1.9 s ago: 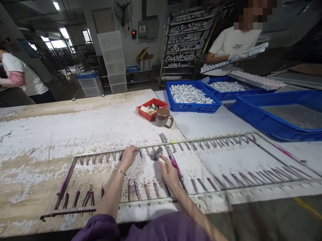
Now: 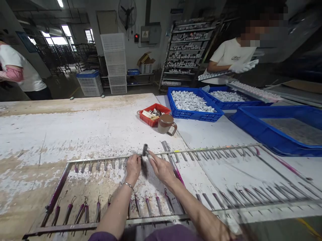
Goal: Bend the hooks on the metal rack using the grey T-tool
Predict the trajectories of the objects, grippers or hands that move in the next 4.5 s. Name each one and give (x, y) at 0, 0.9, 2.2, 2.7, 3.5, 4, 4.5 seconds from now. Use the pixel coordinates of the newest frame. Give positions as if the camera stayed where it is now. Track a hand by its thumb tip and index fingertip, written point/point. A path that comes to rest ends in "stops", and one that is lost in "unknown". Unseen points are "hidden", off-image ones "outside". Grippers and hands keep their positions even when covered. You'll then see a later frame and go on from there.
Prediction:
grey T-shaped pipe tool: (146, 151) (151, 143) (144, 154) (148, 146) (153, 143) (149, 149) (150, 149)
right hand: (150, 159)/(148, 151) (154, 156)/(152, 146) (149, 158)/(146, 152) (152, 157)/(149, 148) (155, 156)/(152, 146) stops

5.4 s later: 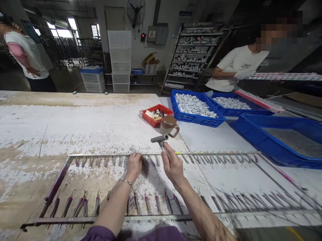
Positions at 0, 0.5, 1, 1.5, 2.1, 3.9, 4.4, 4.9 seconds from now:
grey T-shaped pipe tool: (160, 141) (153, 149) (151, 154) (156, 148) (152, 147) hidden hidden (163, 157)
right hand: (161, 155)/(159, 145) (158, 159)/(156, 150) (155, 160)/(154, 151) (158, 159)/(157, 150) (156, 157)/(154, 149) unknown

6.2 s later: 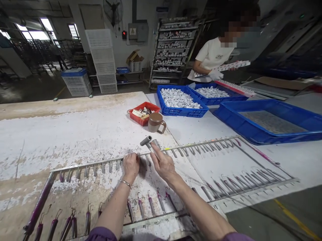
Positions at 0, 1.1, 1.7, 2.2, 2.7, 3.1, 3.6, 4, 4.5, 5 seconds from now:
grey T-shaped pipe tool: (147, 143) (152, 140) (145, 153) (148, 151) (156, 141) (154, 143) (154, 143) (153, 146) (150, 152) (148, 147)
right hand: (151, 155)/(149, 145) (156, 152)/(154, 143) (153, 158)/(151, 149) (154, 158)/(151, 149) (159, 156)/(158, 144) (157, 155)/(155, 145) (156, 156)/(153, 146) (156, 157)/(153, 148) (155, 158)/(153, 150) (152, 157)/(150, 149)

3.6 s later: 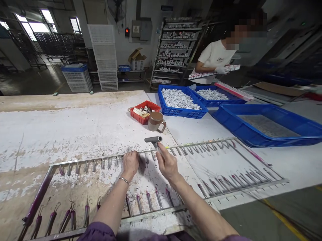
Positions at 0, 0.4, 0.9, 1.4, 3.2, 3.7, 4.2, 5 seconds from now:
grey T-shaped pipe tool: (154, 141) (153, 144) (150, 150) (148, 145) (172, 161) (161, 154) (152, 143) (152, 142)
right hand: (156, 154)/(153, 144) (156, 154)/(153, 145) (154, 155)/(152, 148) (152, 155)/(149, 147) (178, 171)/(175, 164) (167, 162)/(164, 155) (156, 152)/(154, 144) (156, 152)/(154, 143)

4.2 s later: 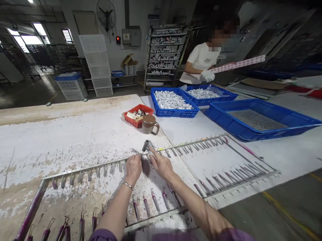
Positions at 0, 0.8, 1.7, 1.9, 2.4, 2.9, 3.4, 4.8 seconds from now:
grey T-shaped pipe tool: (146, 147) (146, 146) (143, 153) (140, 152) (166, 129) (149, 141) (144, 154) (153, 145)
right hand: (151, 156)/(148, 147) (151, 155)/(148, 147) (149, 157)/(145, 149) (145, 158)/(142, 151) (167, 141)/(168, 132) (152, 154)/(150, 144) (151, 157)/(148, 149) (154, 157)/(152, 147)

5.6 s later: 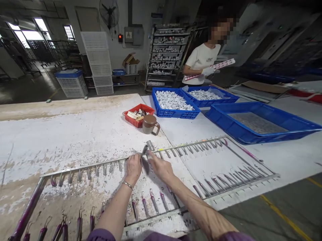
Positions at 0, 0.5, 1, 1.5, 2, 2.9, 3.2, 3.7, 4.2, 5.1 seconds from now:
grey T-shaped pipe tool: (145, 152) (150, 146) (152, 146) (150, 150) (152, 145) (146, 152) (151, 145) (146, 152) stops

